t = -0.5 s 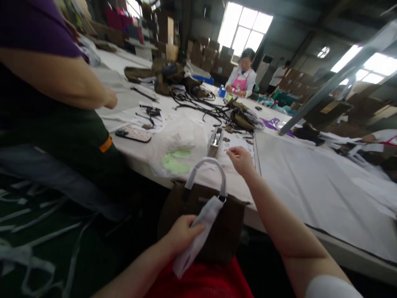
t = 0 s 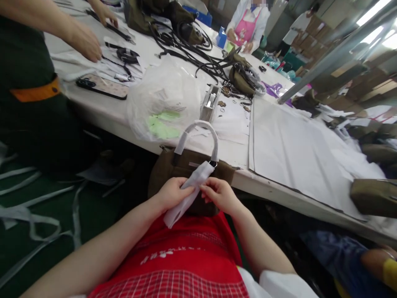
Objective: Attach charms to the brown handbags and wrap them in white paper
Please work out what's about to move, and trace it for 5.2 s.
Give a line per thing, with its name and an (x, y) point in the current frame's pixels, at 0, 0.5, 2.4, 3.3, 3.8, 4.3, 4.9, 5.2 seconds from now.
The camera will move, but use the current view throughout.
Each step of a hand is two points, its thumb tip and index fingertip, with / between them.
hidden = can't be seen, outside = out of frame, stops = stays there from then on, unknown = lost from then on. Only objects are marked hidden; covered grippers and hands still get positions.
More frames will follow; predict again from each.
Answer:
brown handbag with white-wrapped handles: (191, 182) (191, 182) (198, 186) hidden hidden hidden (191, 178) (191, 180)
white paper sleeve: (189, 193) (188, 195) (180, 183) hidden hidden hidden (184, 185) (184, 185)
left hand: (196, 187)/(195, 190) (195, 189)/(195, 195) (166, 210)/(176, 195) unknown
right hand: (200, 187)/(202, 192) (193, 187)/(197, 193) (178, 194)/(171, 195) (216, 107)/(215, 114) (206, 102)/(208, 107) (206, 118)/(209, 121) (180, 200)/(183, 207) (175, 204)/(180, 210)

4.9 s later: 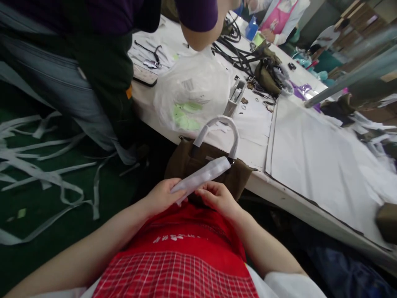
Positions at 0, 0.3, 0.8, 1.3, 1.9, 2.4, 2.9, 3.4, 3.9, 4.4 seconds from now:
brown handbag with white-wrapped handles: (208, 172) (208, 174) (208, 174) (204, 178) (205, 177) (203, 180) (244, 191) (295, 202) (298, 184) (259, 181)
white paper sleeve: (200, 177) (200, 178) (200, 179) (198, 182) (200, 183) (200, 185) (244, 208) (298, 226) (308, 208) (291, 202)
left hand: (189, 191)/(187, 192) (189, 194)/(187, 197) (189, 195)/(188, 198) (191, 187)/(192, 182) (171, 180)/(169, 174) (178, 166)/(173, 162) (191, 173)/(190, 170) (252, 142)/(247, 146) (275, 138)/(265, 151) (253, 117)/(252, 138)
right hand: (197, 191)/(198, 198) (193, 194)/(195, 200) (190, 194)/(193, 202) (187, 193)/(188, 196) (235, 181)/(233, 182) (235, 180)/(232, 174) (297, 211)/(293, 198) (366, 231)/(357, 210) unknown

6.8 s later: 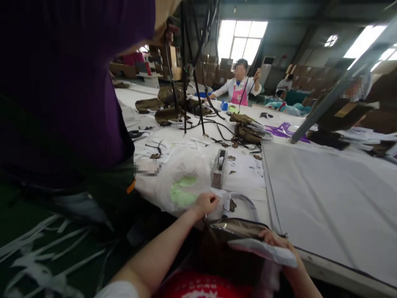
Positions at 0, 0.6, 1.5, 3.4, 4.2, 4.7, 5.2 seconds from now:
brown handbag with white-wrapped handles: (236, 252) (236, 249) (232, 234) hidden (232, 264) (232, 264) hidden
brown handbag with white-wrapped handles: (250, 136) (250, 136) (250, 136) (247, 131) (272, 233) (260, 234) (251, 265)
white paper sleeve: (269, 277) (266, 285) (264, 254) hidden (262, 286) (262, 286) hidden
bear charm with black braided cord: hidden hidden hidden hidden hidden (263, 198) (276, 214)
left hand: (219, 199)/(217, 205) (219, 199)/(217, 204) (217, 198)/(216, 204) (216, 148)/(217, 149) (207, 180)/(218, 193) (229, 209)/(227, 208) (214, 261)/(221, 249)

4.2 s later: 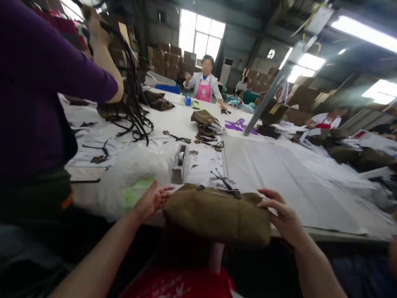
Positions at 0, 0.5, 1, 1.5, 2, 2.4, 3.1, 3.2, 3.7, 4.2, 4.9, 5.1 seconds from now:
brown handbag with white-wrapped handles: (217, 215) (210, 222) (202, 250) (190, 245) (183, 242) (184, 242) (185, 239) (185, 240) (182, 245) (181, 238) (181, 243) (178, 248)
bear charm with black braided cord: hidden (218, 187) (229, 198) (211, 214) (200, 237) (201, 239) (202, 243) (201, 243) (199, 258) (199, 258) hidden hidden
left hand: (162, 179)/(176, 190) (184, 204)/(185, 204) (171, 259)/(180, 244) (157, 256)/(163, 242) (143, 228)/(143, 218) (175, 233)/(177, 219) (184, 234)/(189, 220) (191, 232)/(192, 217) (183, 236)/(182, 234) (193, 219)/(187, 216) (189, 222)/(189, 220) (199, 232)/(203, 241)
right hand: (261, 211)/(257, 207) (244, 225)/(247, 209) (242, 234)/(253, 226) (225, 246)/(234, 226) (234, 223)/(239, 209) (207, 234)/(202, 221) (219, 246)/(211, 247) (213, 248)/(206, 245) (240, 201)/(230, 208) (212, 197)/(213, 194) (224, 201)/(224, 208) (209, 237)/(211, 240)

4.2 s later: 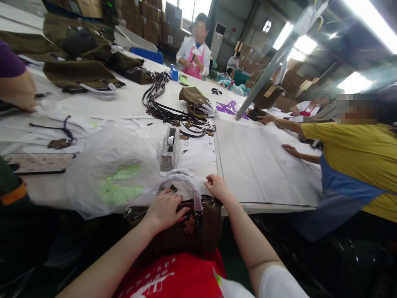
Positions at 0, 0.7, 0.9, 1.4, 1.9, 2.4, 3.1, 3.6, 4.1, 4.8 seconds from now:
brown handbag with white-wrapped handles: (177, 230) (178, 236) (177, 243) (177, 220) (176, 226) (178, 233) stops
left hand: (188, 208)/(181, 205) (185, 214)/(185, 211) (198, 226)/(202, 232) (187, 234)/(183, 240) (185, 238)/(179, 249) (191, 235)/(187, 247) (197, 231)/(193, 226) (198, 229)/(192, 226) (202, 229)/(195, 222) (202, 225)/(194, 220)
right hand: (206, 184)/(206, 181) (220, 190)/(220, 196) (208, 228)/(210, 230) unknown

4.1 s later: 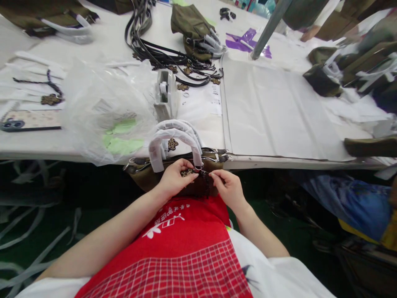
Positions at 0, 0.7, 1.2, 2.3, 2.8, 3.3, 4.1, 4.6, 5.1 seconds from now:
bear charm with black braided cord: (188, 173) (188, 172) (187, 171) (193, 181) hidden hidden hidden hidden hidden
left hand: (199, 175)/(193, 170) (199, 172)/(192, 168) (198, 171)/(193, 167) (192, 168)/(191, 168) (188, 172)/(190, 164) (192, 172)/(193, 173) (196, 167)/(196, 170) stops
right hand: (213, 176)/(208, 177) (212, 170)/(209, 173) (208, 169)/(204, 172) (199, 171)/(198, 179) (194, 173)/(193, 172) (195, 167)/(193, 169) (198, 163)/(195, 168) stops

